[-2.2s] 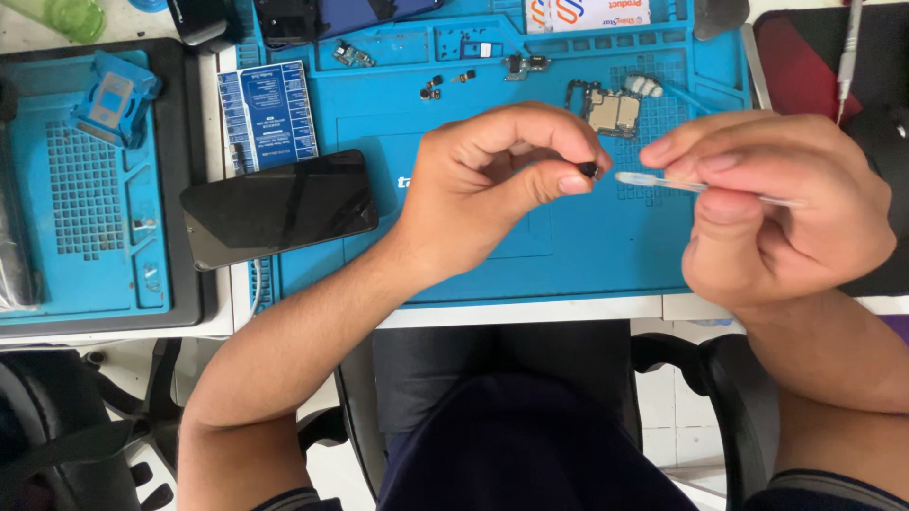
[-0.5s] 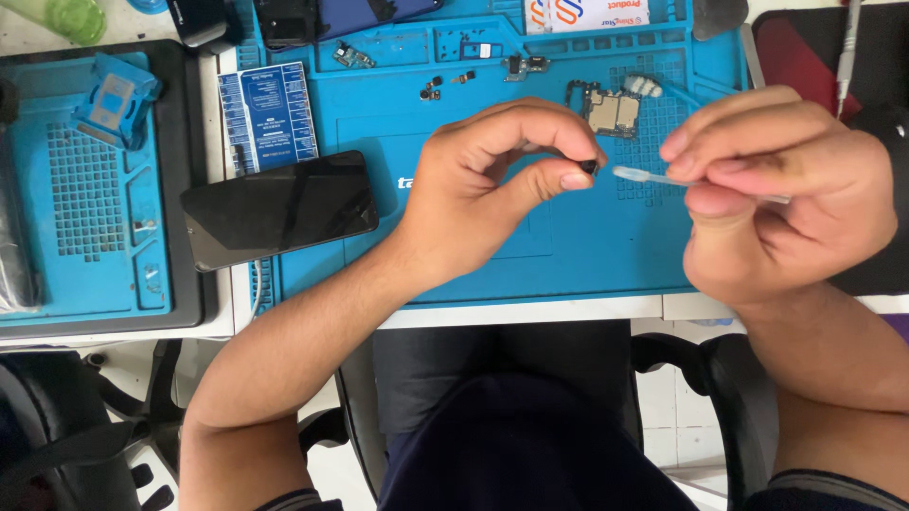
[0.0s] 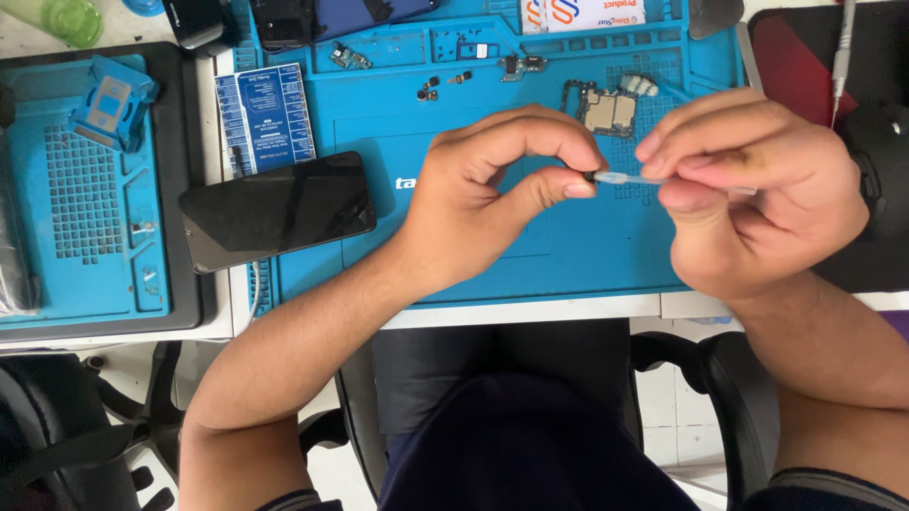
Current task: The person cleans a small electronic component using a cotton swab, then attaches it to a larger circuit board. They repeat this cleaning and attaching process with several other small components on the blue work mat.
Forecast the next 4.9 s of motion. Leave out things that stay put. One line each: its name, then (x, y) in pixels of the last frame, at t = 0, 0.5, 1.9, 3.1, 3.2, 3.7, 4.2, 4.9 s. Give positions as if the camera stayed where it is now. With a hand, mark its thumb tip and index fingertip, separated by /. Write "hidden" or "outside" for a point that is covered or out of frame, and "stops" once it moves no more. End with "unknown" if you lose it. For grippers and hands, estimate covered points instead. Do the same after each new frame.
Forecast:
white cleaning swab: (668, 183) (668, 193) (659, 190) (659, 195) (681, 165) (672, 172) (673, 175) (675, 166)
right hand: (658, 180)/(702, 156) (650, 196)/(699, 168) (640, 196)/(691, 172) (662, 194)/(703, 167) (720, 157)/(744, 136) (687, 176)/(705, 142) (685, 179)/(712, 148) (690, 169)/(712, 131)

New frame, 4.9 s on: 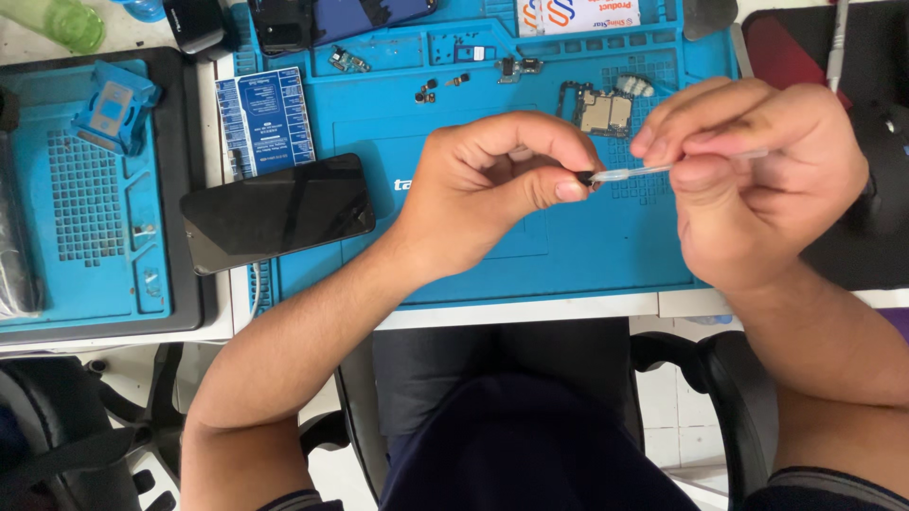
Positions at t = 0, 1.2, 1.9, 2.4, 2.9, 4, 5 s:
small black camera module: (585, 177) (471, 62) (504, 112) (524, 147) (514, 139) (435, 157) (435, 157)
blue circuit board with metal shields: (596, 109) (596, 109) (596, 109) (596, 109) (596, 109) (605, 148) (384, 55)
left hand: (575, 187)/(579, 175) (457, 63)/(459, 44) (494, 124)/(496, 105) (517, 139)/(513, 118) (465, 96)/(449, 57) (439, 74)/(437, 49) (349, 38)/(363, 29)

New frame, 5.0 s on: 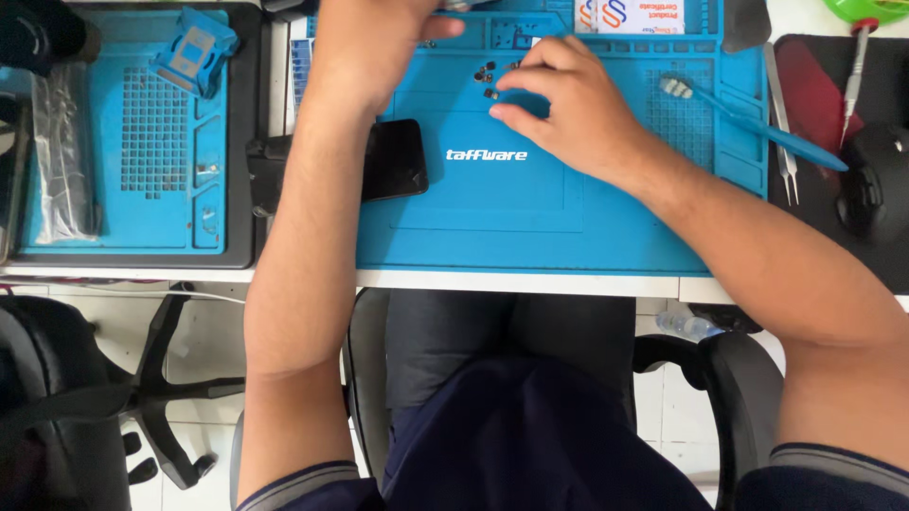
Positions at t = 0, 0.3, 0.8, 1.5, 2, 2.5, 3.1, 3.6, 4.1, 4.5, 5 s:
small black camera module: (491, 94) (485, 96) (489, 102) (587, 57) (596, 54) (594, 46) (602, 52) (604, 59) (602, 62) (598, 65) hidden
blue circuit board with metal shields: (466, 4) (487, 8) (509, 4) (611, 49) (623, 47) (624, 45) (636, 47) (644, 45) (642, 49) (632, 52) (627, 66)
left hand: outside outside outside (571, 78)/(590, 46) (582, 74)/(589, 46) (577, 67)/(584, 33) (584, 73)/(594, 42) (592, 80)/(599, 15) (591, 71)/(597, 23) (584, 70)/(590, 25) outside
right hand: (498, 114)/(503, 91) (492, 109)/(496, 99) (496, 109)/(504, 101) (600, 68)/(613, 52) (610, 79)/(622, 15) (619, 70)/(631, 25) (628, 71)/(640, 13) (615, 73)/(649, 21) (613, 73)/(650, 25) (610, 75)/(635, 24) (606, 84)/(629, 51)

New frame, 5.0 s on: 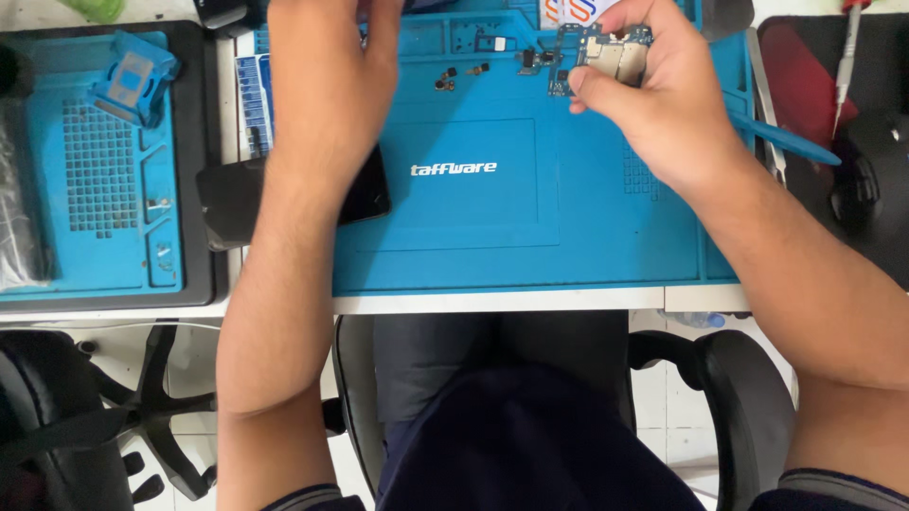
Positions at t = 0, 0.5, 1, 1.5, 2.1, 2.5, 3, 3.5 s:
blue circuit board with metal shields: (599, 61) (563, 76) (553, 86) (557, 98) (563, 89) (568, 96) stops
small camera module with copper flex connector: (445, 80) (438, 85) (489, 102) (525, 105) (528, 97) (534, 101) (539, 104) (538, 113)
left hand: outside (431, 97)/(426, 83) (478, 116)/(468, 101) (517, 123)/(517, 91) (514, 117)/(514, 89) (523, 123)/(523, 94) (533, 121)/(533, 92) (522, 93)/(524, 73)
right hand: (578, 82)/(602, 42) (547, 92)/(562, 52) (545, 98)/(539, 78) (545, 99)/(533, 103) (555, 101)/(546, 56) (555, 103)/(547, 71) (556, 106)/(555, 72) (558, 104)/(561, 70)

